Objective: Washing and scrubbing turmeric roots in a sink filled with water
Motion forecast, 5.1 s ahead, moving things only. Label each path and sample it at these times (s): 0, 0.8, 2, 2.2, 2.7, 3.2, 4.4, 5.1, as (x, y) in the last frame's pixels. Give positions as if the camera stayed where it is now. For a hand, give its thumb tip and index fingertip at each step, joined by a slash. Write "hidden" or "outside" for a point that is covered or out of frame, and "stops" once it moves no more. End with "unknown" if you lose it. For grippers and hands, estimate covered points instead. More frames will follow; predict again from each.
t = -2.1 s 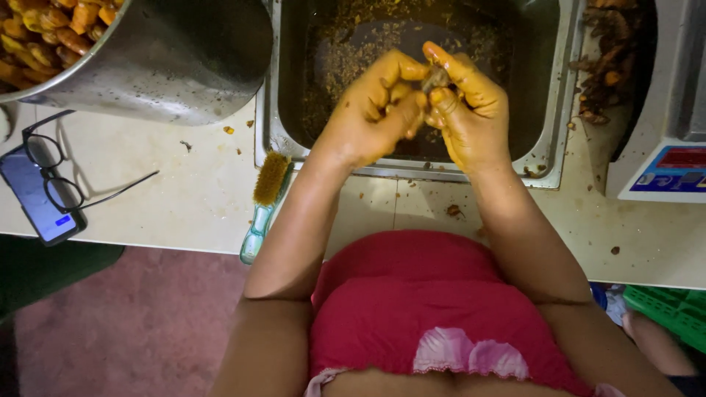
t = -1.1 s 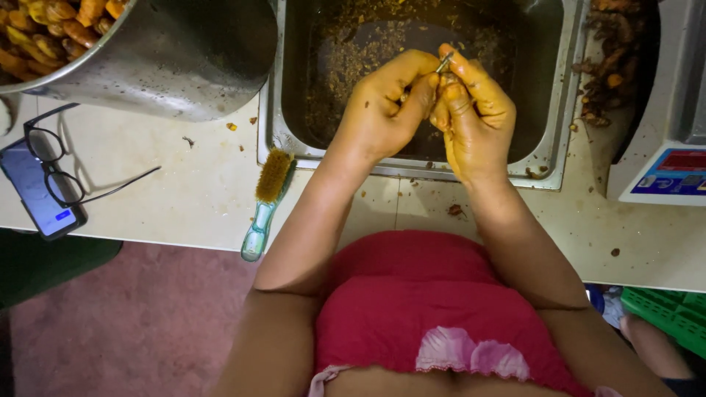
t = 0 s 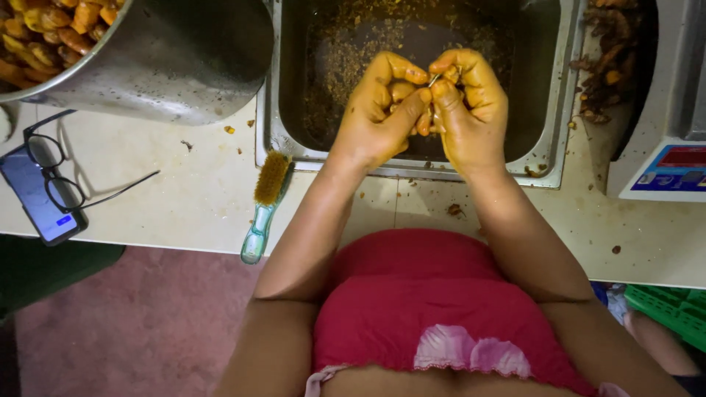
small dark-handled knife: (432, 82) (433, 87) (434, 91) (434, 80) (444, 81) (444, 89) (442, 99) (428, 103)
left hand: (427, 93)/(417, 82) (423, 100)/(422, 90) (431, 103)/(428, 78) (428, 91)/(431, 72) (438, 89)/(438, 69) (432, 101)/(437, 68) (431, 108)/(435, 78) (419, 110)/(421, 86)
right hand: (438, 84)/(438, 72) (434, 86)/(429, 74) (440, 93)/(434, 68) (440, 85)/(438, 66) (452, 85)/(448, 50) (446, 98)/(448, 49) (450, 98)/(444, 61) (434, 100)/(431, 78)

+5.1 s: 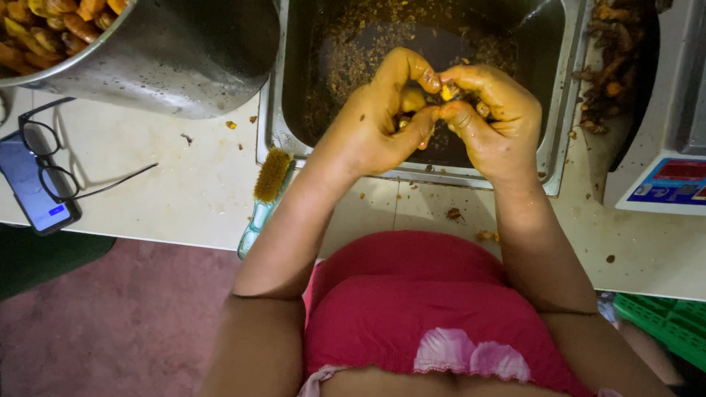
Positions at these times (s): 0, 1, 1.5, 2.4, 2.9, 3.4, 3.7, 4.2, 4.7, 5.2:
small dark-handled knife: (437, 107) (449, 102) (453, 97) (436, 92) (443, 100) (449, 96) (453, 96) (437, 97) (443, 110) (435, 94)
left hand: (427, 113)/(431, 89) (437, 111)/(453, 69) (443, 109)/(457, 78) (423, 102)/(432, 82) (433, 108)/(436, 83) (438, 107)/(440, 78) (441, 108)/(444, 80) (422, 109)/(442, 83) (434, 119)/(437, 97) (427, 104)/(434, 68)
right hand: (444, 104)/(440, 82) (460, 98)/(445, 70) (460, 96)/(449, 84) (460, 88)/(450, 65) (457, 93)/(442, 66) (459, 92)/(445, 62) (464, 90)/(453, 63) (456, 101)/(446, 64) (454, 111)/(449, 72) (452, 100)/(453, 63)

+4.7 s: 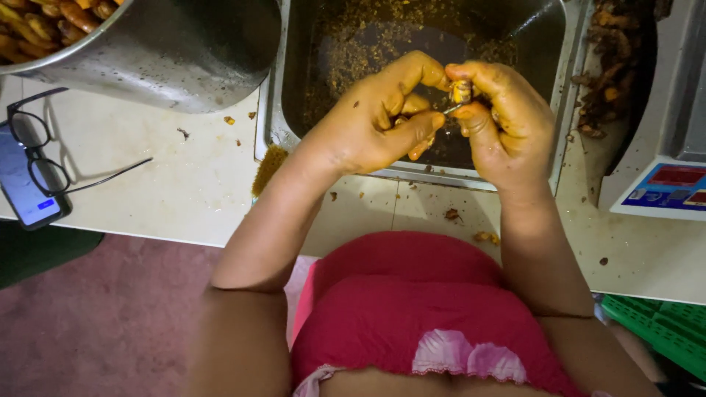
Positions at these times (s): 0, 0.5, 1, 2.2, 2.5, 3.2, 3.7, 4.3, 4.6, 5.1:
small dark-handled knife: (450, 109) (442, 93) (440, 110) (458, 123) (459, 119) (420, 74) (435, 99) (439, 133) (440, 147) (437, 135)
small peeled turmeric pieces: (461, 92) (459, 83) (450, 93) (465, 106) (468, 108) (485, 77) (460, 81) (452, 107) (455, 120) (451, 110)
left hand: (441, 119)/(444, 96) (435, 103)/(443, 67) (431, 120)/(458, 50) (440, 131)/(470, 62) (440, 124)/(477, 64) (410, 92)/(414, 67) (423, 112)/(435, 87) (430, 147)/(433, 109) (433, 163)/(445, 133) (428, 152)/(436, 115)
right hand: (463, 111)/(457, 72) (460, 100)/(460, 63) (451, 112)/(440, 80) (478, 120)/(451, 89) (478, 117)/(461, 102) (486, 85)/(481, 71) (477, 77)/(450, 60) (453, 121)/(443, 88) (460, 129)/(451, 105) (445, 125)/(460, 82)

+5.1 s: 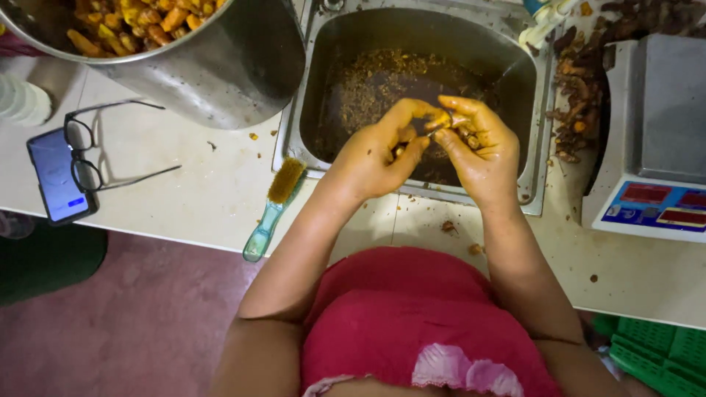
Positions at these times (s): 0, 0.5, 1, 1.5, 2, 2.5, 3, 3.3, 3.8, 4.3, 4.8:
small dark-handled knife: (432, 132) (432, 129) (428, 128) (421, 137) (427, 130) (433, 123) (451, 120) (446, 120) (453, 117) (417, 95) (399, 135)
small peeled turmeric pieces: (443, 119) (446, 113) (436, 118) (429, 123) (439, 123) (436, 116) (458, 116) (456, 119) (458, 111) (442, 114) (443, 134)
left hand: (425, 146)/(431, 115) (423, 138)/(425, 114) (419, 139)/(413, 100) (421, 144)/(424, 112) (431, 133)/(433, 113) (421, 134)/(435, 90) (446, 127)/(456, 90) (439, 123)/(461, 90) (439, 125)/(454, 75) (414, 102)/(422, 89) (423, 94)/(425, 105)
right hand: (439, 132)/(450, 96) (452, 111)/(445, 100) (435, 124)/(427, 107) (429, 129)/(420, 114) (454, 117)/(448, 114) (436, 122)/(427, 114) (457, 118)/(445, 111) (455, 122)/(441, 121) (474, 106)/(435, 102) (461, 96)/(432, 108) (477, 99)/(424, 106)

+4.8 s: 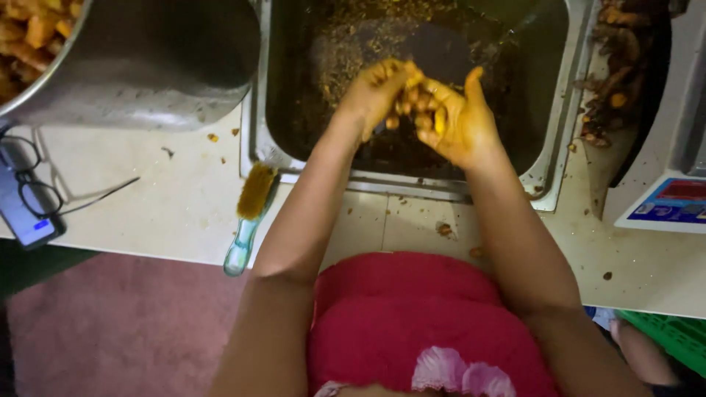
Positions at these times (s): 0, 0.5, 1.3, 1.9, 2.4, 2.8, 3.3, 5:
small dark-handled knife: (384, 121) (404, 79) (432, 17) (449, 22) (453, 1) outside (483, 6) (451, 34)
small peeled turmeric pieces: (438, 116) (426, 81) (408, 25) (417, 30) (402, 23) (419, 31) (414, 22) hidden
left hand: (412, 68)/(416, 81) (404, 71)/(403, 69) outside/(413, 0) outside outside outside/(426, 2) outside unknown
right hand: (481, 70)/(414, 80) (420, 81)/(416, 70) (428, 38)/(426, 47) (443, 25)/(440, 26) (441, 15)/(442, 16) (461, 4)/outside (465, 16)/(463, 9) (429, 47)/(424, 36)

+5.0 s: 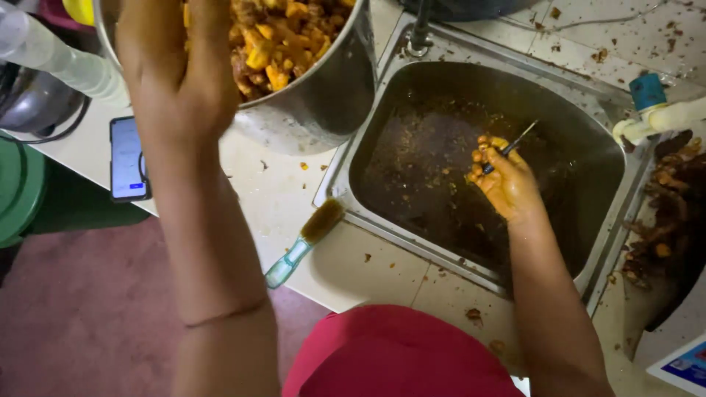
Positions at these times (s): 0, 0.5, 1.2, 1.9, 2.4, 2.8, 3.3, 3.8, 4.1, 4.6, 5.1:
handful of brown turmeric roots: (482, 158) (475, 163) (466, 171) (463, 169) (473, 169) (466, 177) (462, 185) (465, 188) (468, 185) stops
right hand: (488, 152)/(485, 143) (456, 174)/(466, 152) (470, 171)/(473, 160) (466, 174)/(466, 168) (480, 171)/(480, 152) (472, 172)/(466, 155) (468, 173)/(460, 163) (472, 172)/(466, 171) (480, 171)/(473, 172) stops

